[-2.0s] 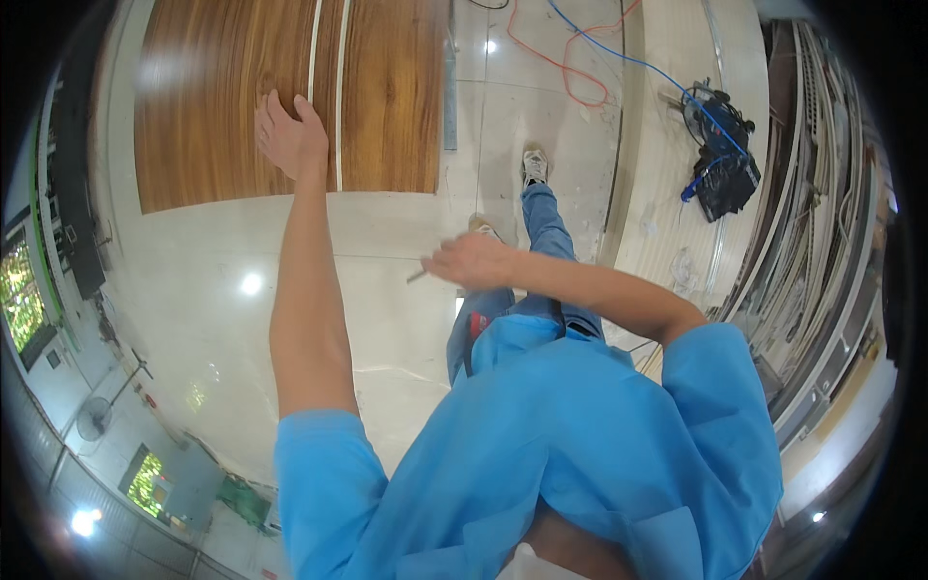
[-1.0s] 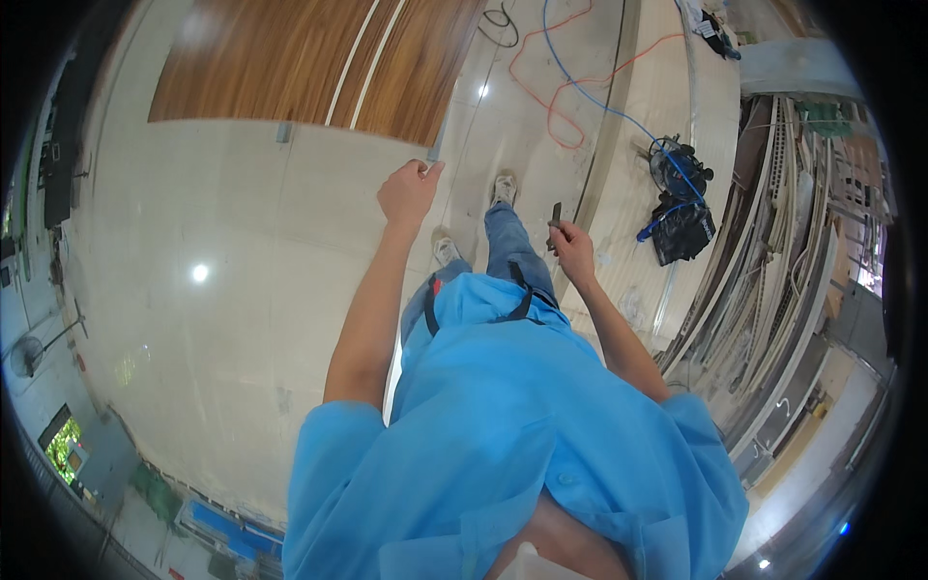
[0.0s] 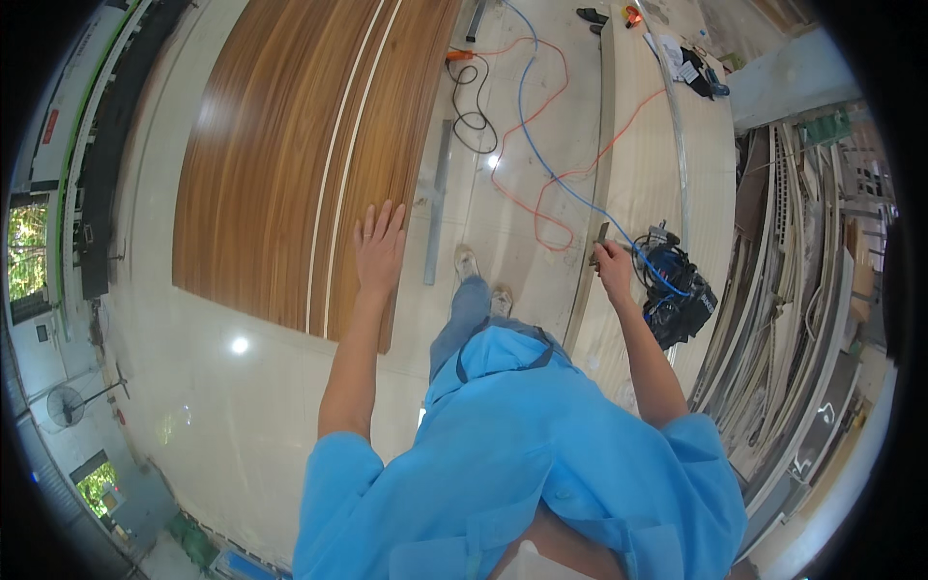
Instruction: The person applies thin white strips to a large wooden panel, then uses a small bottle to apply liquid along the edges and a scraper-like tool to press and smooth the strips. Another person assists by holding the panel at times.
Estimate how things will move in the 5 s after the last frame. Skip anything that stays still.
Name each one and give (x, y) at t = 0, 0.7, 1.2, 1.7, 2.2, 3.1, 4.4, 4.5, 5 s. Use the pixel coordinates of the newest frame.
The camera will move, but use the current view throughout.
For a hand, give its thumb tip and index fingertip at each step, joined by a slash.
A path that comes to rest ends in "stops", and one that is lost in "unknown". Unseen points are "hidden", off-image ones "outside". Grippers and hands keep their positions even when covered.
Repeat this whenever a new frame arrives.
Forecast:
flat metal scraper blade: (602, 238) (524, 101) outside (439, 66) (467, 59) (516, 48) (423, 141) (429, 117) (448, 47)
left hand: (401, 231)/(399, 206) (444, 82)/(447, 62) (421, 187)/(425, 162) (346, 316)/(329, 304) (377, 461)/(366, 456) (424, 164)/(424, 140) (313, 104)/(295, 103) (313, 103)/(295, 101) (314, 94)/(296, 94)
right hand: (596, 246)/(594, 254) (523, 108)/(525, 116) outside (449, 67)/(440, 58) (414, 348)/(394, 342) (513, 52)/(513, 57) (448, 136)/(422, 124) (461, 80)/(447, 75) (455, 56)/(446, 42)

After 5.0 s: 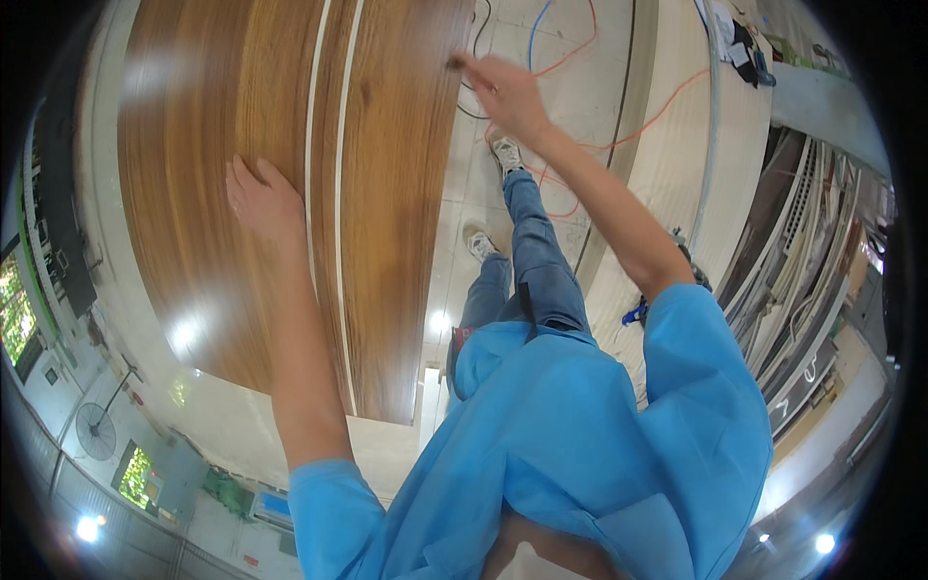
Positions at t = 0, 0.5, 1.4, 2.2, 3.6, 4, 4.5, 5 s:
flat metal scraper blade: (457, 62) (424, 316) hidden outside hidden hidden outside hidden
left hand: (260, 159)/(235, 156) (327, 148)/(298, 124) (464, 18)/outside outside outside outside outside outside
right hand: (469, 78)/(454, 55) (448, 309)/(424, 299) unknown

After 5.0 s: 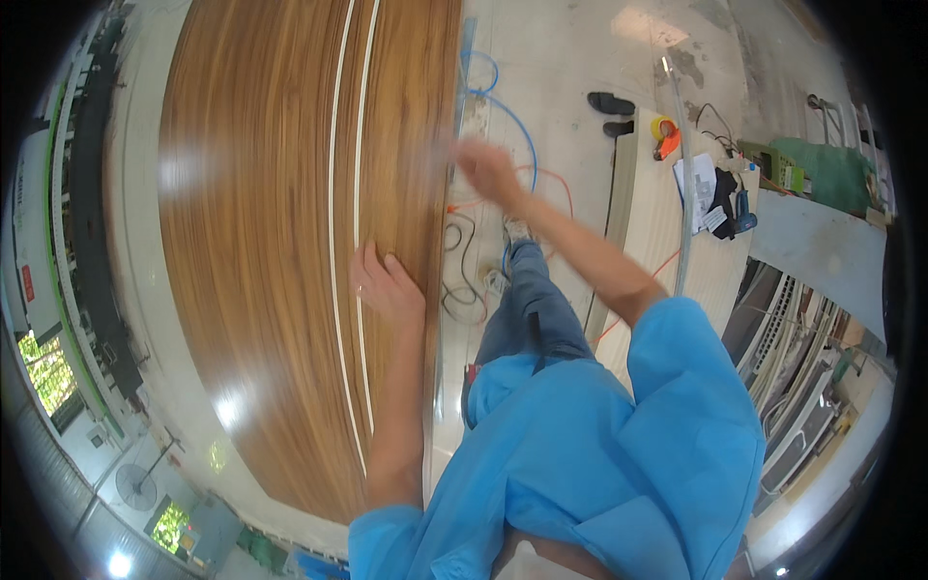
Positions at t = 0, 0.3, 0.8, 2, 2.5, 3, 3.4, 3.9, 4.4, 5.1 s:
flat metal scraper blade: (439, 148) (455, 38) outside (431, 147) outside outside (445, 75) (426, 352) (431, 311) (433, 437)
left hand: (389, 257)/(370, 243) (410, 241)/(393, 217) (453, 105)/(450, 80) (339, 104)/(321, 99) (347, 115)/(325, 109) (351, 112)/(327, 104) (346, 96)/(331, 88) (346, 291)/(346, 271) (391, 483)/(387, 472) (378, 536)/(375, 530)
right hand: (456, 161)/(442, 145) (462, 230)/(447, 219) outside (461, 157)/(436, 134) outside outside (460, 93)/(447, 73) (443, 362)/(426, 348) (443, 322)/(432, 311) (438, 441)/(433, 436)

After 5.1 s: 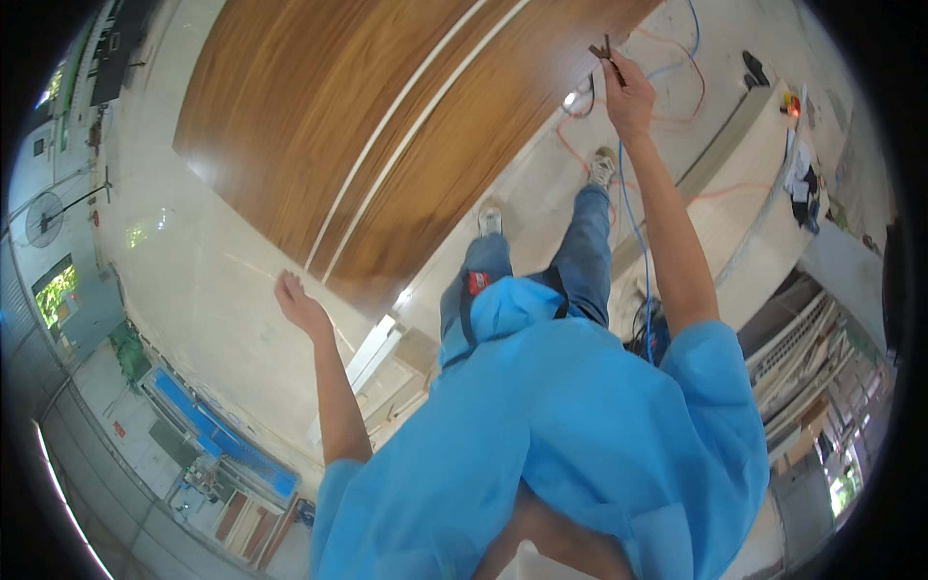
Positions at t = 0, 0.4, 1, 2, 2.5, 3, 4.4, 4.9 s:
large wooden door panel with white strips: (384, 87) (384, 87) (384, 87) outside outside (541, 154) hidden hidden
flat metal scraper blade: (606, 51) (465, 206) hidden (451, 266) (495, 331) hidden (381, 141) (321, 153)
left hand: (288, 279)/(288, 271) (269, 232)/(282, 225) (273, 209)/(291, 199) (239, 103)/(267, 97) (213, 140)/(243, 128) (291, 187)/(319, 189) unknown
right hand: (605, 64)/(605, 50) (468, 224)/(464, 204) (395, 335)/(390, 324) (448, 265)/(447, 253) (492, 324)/(490, 316) outside (364, 142)/(362, 141) (312, 156)/(309, 151)

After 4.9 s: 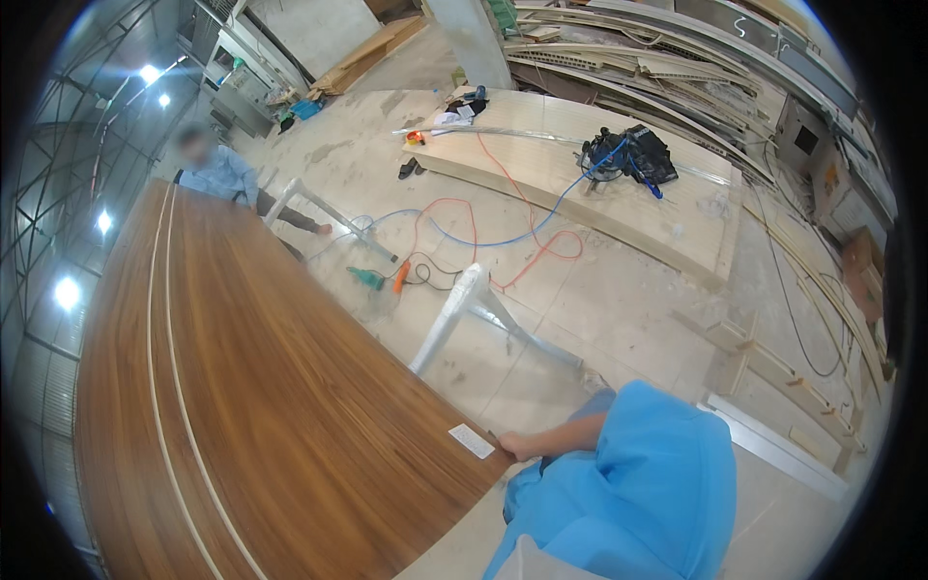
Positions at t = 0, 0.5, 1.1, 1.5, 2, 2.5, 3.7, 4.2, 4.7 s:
large wooden door panel with white strips: (246, 377) (301, 367) (403, 347) (398, 344) (391, 339) stops
flat metal scraper blade: (493, 436) (546, 369) (604, 278) (620, 266) (602, 332) (601, 316) (553, 401) (521, 441) (534, 430)
right hand: (493, 443)/(490, 449) (537, 387)/(538, 387) (601, 289)/(606, 295) (615, 280)/(613, 287) (611, 344)/(614, 341) (610, 325)/(613, 323) (569, 417)/(565, 405) (536, 457)/(532, 448) (549, 442)/(546, 435)

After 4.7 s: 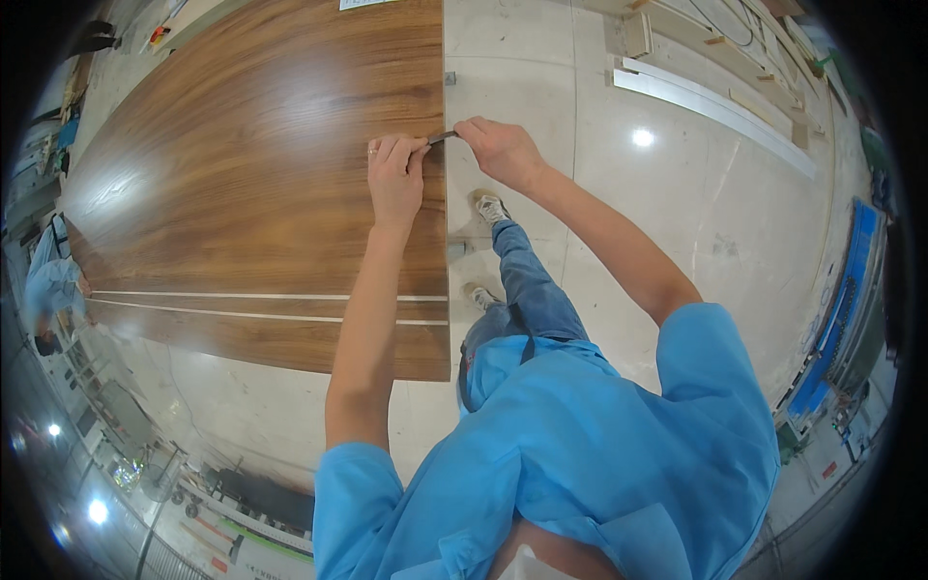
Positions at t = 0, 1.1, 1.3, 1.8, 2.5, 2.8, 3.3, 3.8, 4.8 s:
flat metal scraper blade: (442, 136) (442, 345) (446, 375) (476, 340) (516, 292) (527, 293) (555, 255) (530, 99) outside
left hand: (422, 148)/(422, 147) (431, 350)/(429, 352) (432, 378)/(431, 378) (410, 377)/(401, 374) (444, 361)/(441, 344) (442, 359)/(438, 342) (444, 364)/(445, 356) (539, 128)/(539, 125) outside
right hand: (474, 141)/(462, 134) (470, 342)/(458, 336) (471, 368)/(464, 365) (481, 353)/(476, 344) (528, 310)/(527, 309) (534, 311)/(533, 299) (549, 268)/(544, 268) (552, 127)/(549, 125) outside

